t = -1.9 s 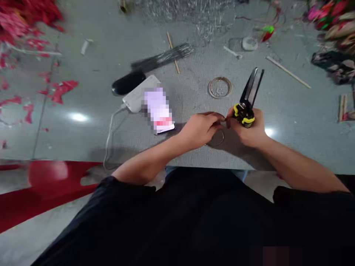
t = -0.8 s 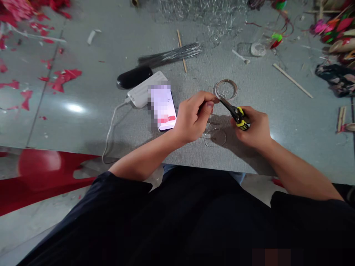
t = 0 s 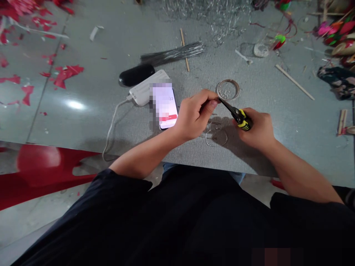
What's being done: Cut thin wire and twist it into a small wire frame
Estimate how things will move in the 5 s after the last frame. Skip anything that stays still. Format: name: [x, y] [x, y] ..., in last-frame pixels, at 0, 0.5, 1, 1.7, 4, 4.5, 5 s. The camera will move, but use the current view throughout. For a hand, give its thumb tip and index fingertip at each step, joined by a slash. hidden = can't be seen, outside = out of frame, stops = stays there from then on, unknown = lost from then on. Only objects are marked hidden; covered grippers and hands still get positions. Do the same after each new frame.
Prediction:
yellow and black pliers: [241, 118] [239, 120] [239, 124] [233, 157] hidden [252, 108] [247, 121]
thin silver wire strand: [219, 100] [217, 101] [217, 103] [221, 125] [220, 102] [219, 98] [214, 98]
left hand: [216, 100]/[217, 104] [216, 103]/[218, 106] [218, 104]/[218, 105] [210, 152]/[202, 124] [203, 100]/[202, 106] [202, 99]/[206, 102] [214, 98]/[212, 105]
right hand: [229, 125]/[235, 119] [227, 128]/[234, 123] [225, 133]/[236, 132] [241, 182]/[241, 168] unknown

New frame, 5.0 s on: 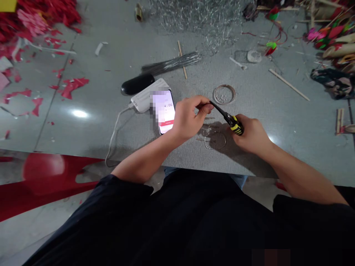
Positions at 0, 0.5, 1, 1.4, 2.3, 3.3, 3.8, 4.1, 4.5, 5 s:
yellow and black pliers: [243, 123] [237, 139] [232, 165] [238, 138] [251, 97] [241, 101] stops
thin silver wire strand: [211, 103] [216, 112] [219, 137] [229, 105] [218, 76] [228, 110] [229, 113] stops
left hand: [211, 103]/[209, 109] [222, 120]/[212, 109] [222, 135]/[199, 118] [220, 128]/[217, 124] [208, 95]/[206, 102] [211, 113]/[211, 116] [210, 116]/[213, 119] [212, 115]/[213, 117] [210, 116]/[208, 121] [212, 115]/[212, 119]

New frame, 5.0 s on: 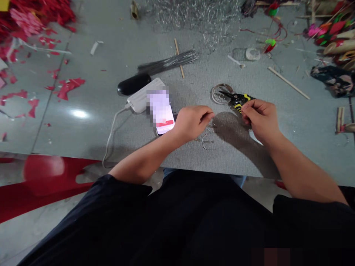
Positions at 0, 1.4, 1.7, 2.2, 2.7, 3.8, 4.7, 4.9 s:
thin silver wire strand: [227, 112] [223, 116] [223, 125] [222, 126] [223, 115] stops
left hand: [209, 115]/[210, 119] [213, 116]/[210, 121] [217, 128]/[214, 132] [217, 131]/[213, 135] [213, 120]/[210, 126] [216, 125]/[214, 130] [213, 120]/[211, 125] [214, 122]/[212, 128]
right hand: [240, 102]/[243, 113] [231, 118]/[238, 121] [222, 127]/[235, 125] [222, 124]/[234, 123] [230, 112]/[238, 116] [228, 114]/[239, 119] [227, 116]/[233, 122] [225, 117]/[232, 123]

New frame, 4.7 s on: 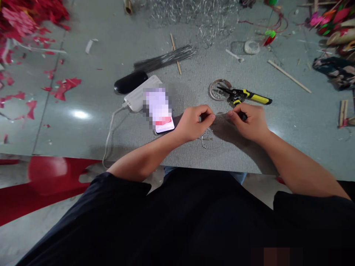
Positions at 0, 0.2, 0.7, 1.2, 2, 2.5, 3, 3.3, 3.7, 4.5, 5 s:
thin silver wire strand: [221, 113] [221, 114] [219, 119] [219, 121] [219, 122] [219, 121] [219, 119] [219, 118] [219, 116] [218, 113] [219, 111]
left hand: [211, 116]/[209, 122] [213, 119]/[211, 124] [214, 120]/[211, 126] [214, 121]/[211, 126] [214, 122]/[211, 127] [215, 120]/[211, 126] [214, 118]/[211, 124] [213, 117]/[210, 123] [209, 114]/[209, 117] [206, 109]/[206, 113] [206, 114]/[207, 117]
right hand: [226, 112]/[232, 119] [224, 114]/[231, 119] [219, 121]/[229, 125] [217, 124]/[228, 126] [217, 127]/[228, 128] [218, 124]/[229, 127] [218, 124]/[228, 126] [219, 123]/[229, 126] [222, 119]/[230, 123] [224, 114]/[232, 118] [228, 112]/[233, 116]

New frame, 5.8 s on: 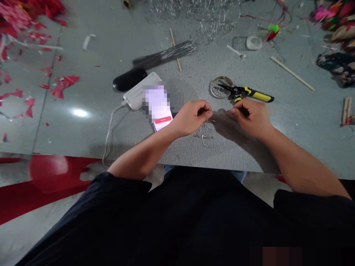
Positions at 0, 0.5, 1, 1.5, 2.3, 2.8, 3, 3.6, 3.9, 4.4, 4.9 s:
left hand: [210, 114]/[208, 117] [212, 114]/[210, 118] [210, 113]/[208, 117] [211, 115]/[210, 119] [212, 117]/[211, 121] [212, 117]/[211, 121] [212, 117]/[211, 122] [212, 122]/[212, 124] [212, 120]/[211, 122] [209, 116]/[211, 118] [208, 113]/[208, 115]

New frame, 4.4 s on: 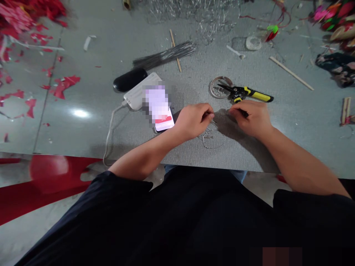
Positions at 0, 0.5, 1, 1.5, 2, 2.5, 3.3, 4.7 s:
right hand: [229, 110]/[230, 115] [232, 105]/[236, 111] [233, 103]/[238, 111] [232, 102]/[239, 113] [231, 104]/[238, 117] [230, 104]/[239, 118] [230, 104]/[237, 117] [230, 109]/[235, 114]

